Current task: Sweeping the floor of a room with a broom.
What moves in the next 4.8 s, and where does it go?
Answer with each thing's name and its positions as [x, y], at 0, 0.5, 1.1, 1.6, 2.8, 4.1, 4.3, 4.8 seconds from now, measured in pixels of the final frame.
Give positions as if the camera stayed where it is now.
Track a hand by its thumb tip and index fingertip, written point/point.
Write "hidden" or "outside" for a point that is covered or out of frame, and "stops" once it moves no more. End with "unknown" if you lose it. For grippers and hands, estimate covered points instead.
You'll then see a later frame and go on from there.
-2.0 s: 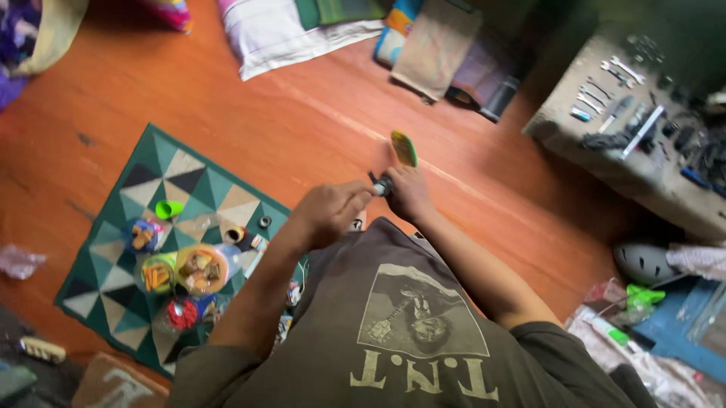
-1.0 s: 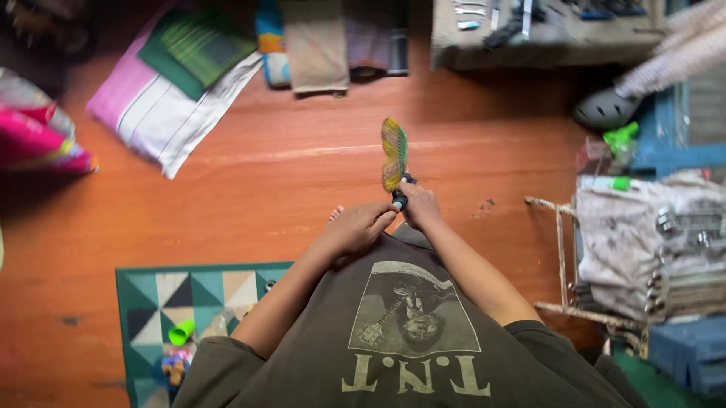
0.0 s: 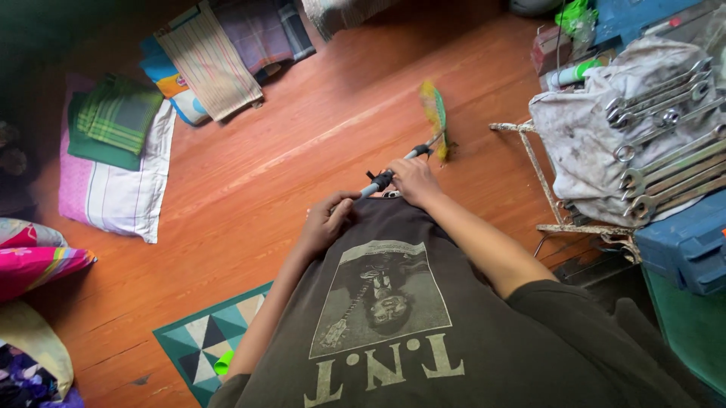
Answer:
broom with green and yellow head and grey handle: [417, 151] [424, 151] [251, 199] [113, 325] [196, 131] [257, 196] [249, 237] [300, 227]
left hand: [346, 201]/[357, 196] [360, 194]/[368, 188] [205, 274]/[216, 264] [135, 402]/[131, 380] [137, 198]/[166, 166] [142, 168]/[155, 170] [159, 186]/[174, 179] [171, 226]/[185, 208]
right hand: [393, 179]/[389, 170] [402, 177]/[398, 164] [270, 214]/[254, 204] [175, 313]/[160, 318] [216, 163]/[212, 156] [217, 251]/[234, 240] [201, 285]/[219, 277] [254, 262]/[266, 258]

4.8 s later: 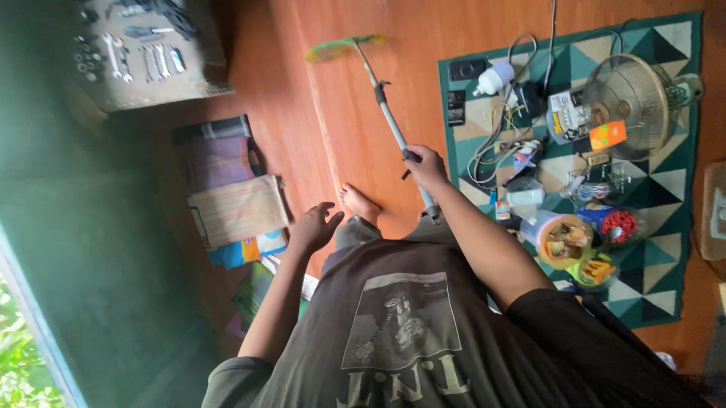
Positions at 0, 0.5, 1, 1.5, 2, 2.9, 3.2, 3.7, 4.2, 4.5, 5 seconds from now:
broom with green and yellow head and grey handle: [382, 102] [459, 161] [478, 129] [462, 112] [448, 84] [431, 54] [427, 96] [416, 26] [427, 15] outside outside
left hand: [341, 215]/[330, 205] [452, 229]/[440, 221] [462, 220]/[446, 209] [445, 204]/[425, 197] [397, 136]/[383, 125] [380, 144]/[368, 133] [373, 135]/[362, 125] [372, 136]/[359, 129] [379, 84]/[364, 81] [401, 23]/[383, 27] [414, 3]/[394, 15]
right hand: [406, 164]/[407, 153] [496, 217]/[490, 204] [503, 184]/[497, 172] [487, 166]/[482, 154] [473, 149]/[471, 138] [454, 127]/[453, 109] [453, 170]/[454, 149] [445, 96]/[443, 80] [463, 85]/[460, 68] outside outside

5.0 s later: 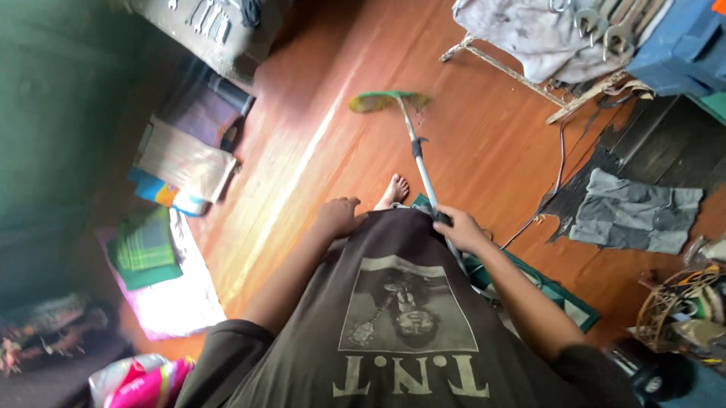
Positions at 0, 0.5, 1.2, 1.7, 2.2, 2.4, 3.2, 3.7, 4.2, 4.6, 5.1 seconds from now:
broom with green and yellow head and grey handle: [417, 153] [390, 83] [348, 94] [324, 76] [321, 12] [318, 15] [259, 156] [269, 294] [256, 230] [265, 99] outside
left hand: [366, 214]/[356, 201] [336, 205]/[325, 197] [311, 176]/[303, 167] [285, 173]/[274, 170] [336, 127]/[325, 132] [345, 102]/[336, 106] [255, 201]/[273, 178] [295, 342]/[301, 331] [279, 261]/[280, 253] [284, 145]/[282, 129] [299, 29]/[308, 19]
right hand: [435, 226]/[436, 206] [413, 137]/[411, 123] [381, 140]/[379, 131] [349, 107]/[347, 102] [354, 43]/[353, 40] [345, 39]/[344, 42] [310, 168]/[269, 163] [324, 272]/[315, 276] [298, 221]/[288, 224] [299, 126]/[294, 119] [330, 16]/[327, 19]

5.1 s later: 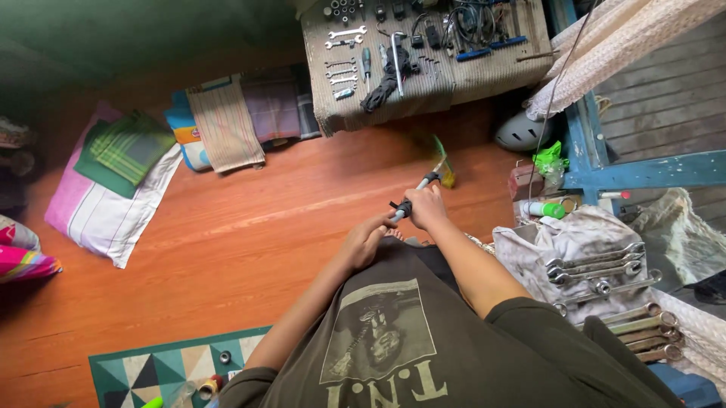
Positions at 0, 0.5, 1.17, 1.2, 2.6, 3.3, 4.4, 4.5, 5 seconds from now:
broom with green and yellow head and grey handle: [429, 178] [414, 181] [320, 242] [312, 245] outside outside [291, 358] [291, 368] [345, 387]
left hand: [383, 231]/[393, 228] [366, 224]/[373, 224] [252, 300]/[259, 293] [240, 305]/[246, 299] outside outside [201, 387]/[201, 386] [201, 388]/[198, 388] outside/[254, 395]
right hand: [411, 206]/[407, 206] [396, 203]/[396, 204] [309, 254]/[311, 251] [299, 257]/[302, 254] outside [11, 360]/[5, 351] [254, 358]/[257, 351] [252, 368]/[259, 358] [310, 392]/[320, 370]

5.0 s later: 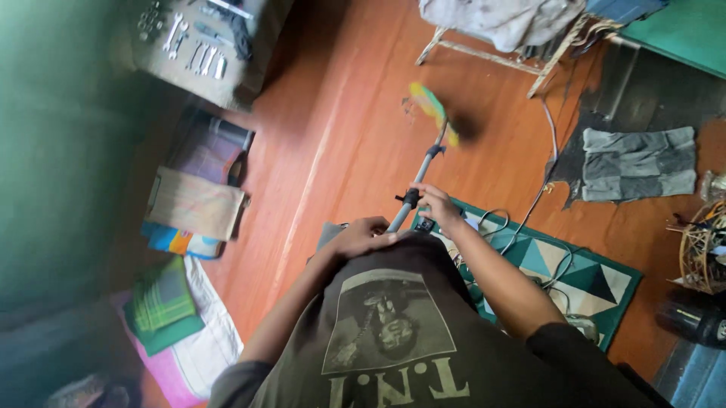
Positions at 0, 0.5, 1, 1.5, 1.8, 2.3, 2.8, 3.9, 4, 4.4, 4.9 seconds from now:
broom with green and yellow head and grey handle: [431, 155] [449, 145] [390, 143] [382, 107] [386, 106] [380, 132] [389, 124] [470, 130] [478, 117] [507, 145] [497, 113]
left hand: [395, 237]/[387, 238] [333, 172]/[338, 184] [297, 113]/[294, 120] [257, 117]/[261, 121] [249, 113]/[252, 119] [292, 99]/[295, 102] [297, 93]/[299, 97] [406, 118]/[399, 113] [415, 123]/[406, 118] [439, 124]/[428, 118] [439, 128]/[428, 121]
right hand: [422, 201]/[412, 186] [427, 184]/[431, 182] [376, 192]/[382, 189] [375, 165]/[380, 160] [384, 149]/[389, 148] [379, 182]/[383, 174] [385, 173]/[386, 167] [468, 173]/[467, 167] [479, 155]/[479, 149] [520, 200]/[517, 191] [499, 170]/[500, 163]

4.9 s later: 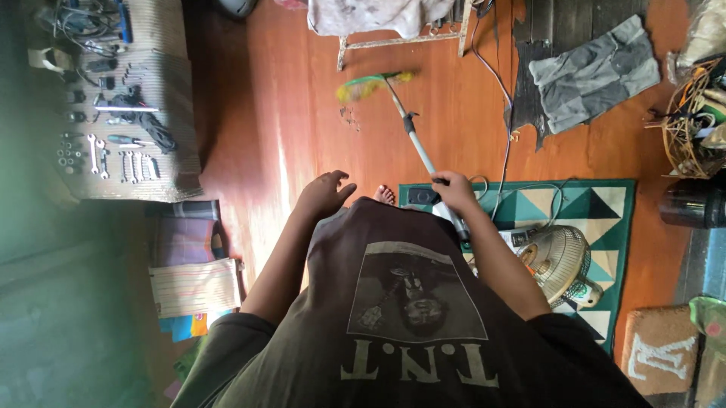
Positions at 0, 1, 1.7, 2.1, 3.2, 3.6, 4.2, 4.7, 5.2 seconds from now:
broom with green and yellow head and grey handle: [412, 131] [342, 163] [270, 154] [255, 170] [214, 141] [221, 148] [218, 123] [211, 141] [212, 163]
left hand: [354, 187]/[344, 178] [270, 223]/[267, 219] [215, 237]/[219, 231] [204, 231]/[208, 227] [213, 251]/[215, 248] [234, 229]/[231, 231] [264, 245]/[263, 251] [264, 235]/[263, 240] [272, 258]/[270, 265]
right hand: [434, 186]/[434, 177] [375, 214]/[373, 205] [291, 196]/[292, 191] [283, 207]/[286, 198] [260, 175]/[258, 166] [259, 160]/[258, 156] [254, 127]/[252, 127] [249, 154]/[251, 151] [243, 173]/[245, 172]

